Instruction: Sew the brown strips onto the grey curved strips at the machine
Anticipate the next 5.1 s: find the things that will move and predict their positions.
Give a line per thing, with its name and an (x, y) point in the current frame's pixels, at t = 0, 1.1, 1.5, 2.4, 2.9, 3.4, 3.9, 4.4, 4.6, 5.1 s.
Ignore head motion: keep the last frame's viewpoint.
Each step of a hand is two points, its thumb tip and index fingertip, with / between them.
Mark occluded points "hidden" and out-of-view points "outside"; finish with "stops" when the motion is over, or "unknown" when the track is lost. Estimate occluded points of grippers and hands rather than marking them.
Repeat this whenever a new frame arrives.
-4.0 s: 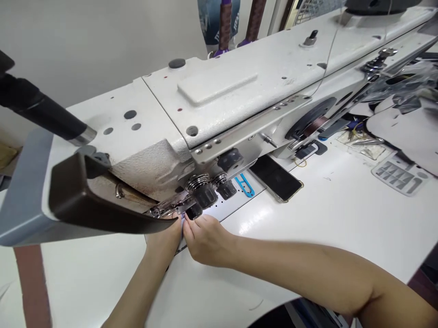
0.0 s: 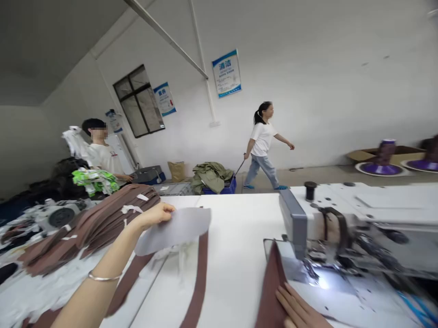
brown strip with narrow grey strip attached: (272, 290) outside outside outside outside outside outside outside outside outside
wide grey curved strip: (175, 229) (222, 275) (224, 283) (257, 288) (256, 289) (256, 288) (264, 293) (273, 294) (272, 294) (282, 320)
left hand: (167, 221)/(174, 221) (277, 303)/(288, 291) (284, 298)/(288, 293) (305, 279)/(304, 277) (306, 280)/(305, 279) (304, 280)/(305, 276) (308, 283)/(307, 281) (309, 280)/(310, 281) (310, 281)/(311, 283) (296, 281)/(306, 284)
right hand: (290, 318)/(287, 324) outside outside (330, 317)/(330, 321) (332, 318)/(331, 324) (331, 317)/(333, 322) (332, 327)/(329, 323) (326, 314)/(321, 308) (324, 311)/(318, 304) outside

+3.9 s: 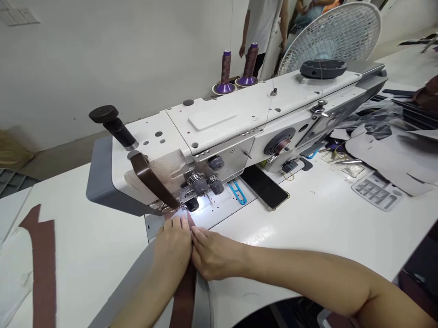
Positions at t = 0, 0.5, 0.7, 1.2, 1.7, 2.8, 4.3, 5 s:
brown strip with narrow grey strip attached: (185, 292) (177, 296) (176, 297) (183, 300) (181, 307) (183, 285) (189, 268) (189, 236)
wide grey curved strip: (130, 290) (142, 279) (140, 281) (145, 311) (159, 256) (163, 296) (167, 227) (171, 222)
left hand: (180, 228)/(183, 220) (179, 227)/(185, 219) (180, 227)/(185, 221) (164, 244)/(179, 230) (185, 243)/(189, 236) (183, 235)/(188, 219) (181, 235)/(190, 221) (180, 233)/(189, 223)
right hand: (195, 254)/(195, 249) (191, 247)/(190, 241) (190, 246)/(188, 240) (196, 262)/(199, 264) (196, 265)/(193, 260) (194, 250)/(192, 249) (192, 248)/(193, 247) (192, 247)/(192, 246)

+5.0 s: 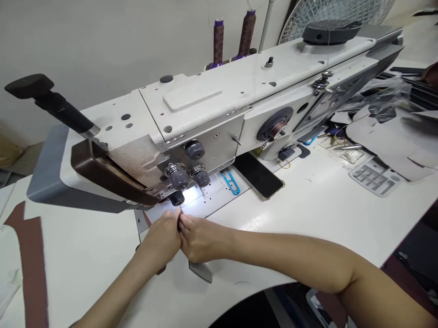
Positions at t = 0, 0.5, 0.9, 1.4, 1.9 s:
brown strip with narrow grey strip attached: (180, 228) (181, 249) (178, 241) (178, 217) (176, 225)
left hand: (171, 225)/(181, 215) (167, 226)/(177, 220) (169, 235)/(177, 229) (170, 221)/(177, 219) (169, 220)/(174, 216)

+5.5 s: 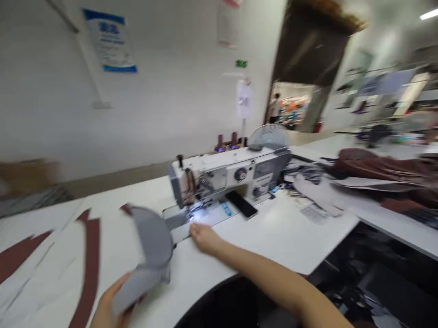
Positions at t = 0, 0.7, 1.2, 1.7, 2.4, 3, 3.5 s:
brown strip with narrow grey strip attached: hidden (157, 266) (171, 254) (174, 248) (173, 246) (172, 241) (174, 249)
wide grey curved strip: hidden (141, 284) (157, 261) (161, 253) (160, 255) (161, 250) (160, 258)
blue thread snips: (226, 209) (226, 209) (226, 209) (227, 213) (211, 262) (193, 297) (193, 312)
right hand: (194, 239)/(190, 235) (199, 242)/(194, 242) (229, 219)/(228, 217) (231, 227)/(231, 222) (216, 265)/(215, 270) (191, 304)/(188, 292) (193, 322)/(188, 306)

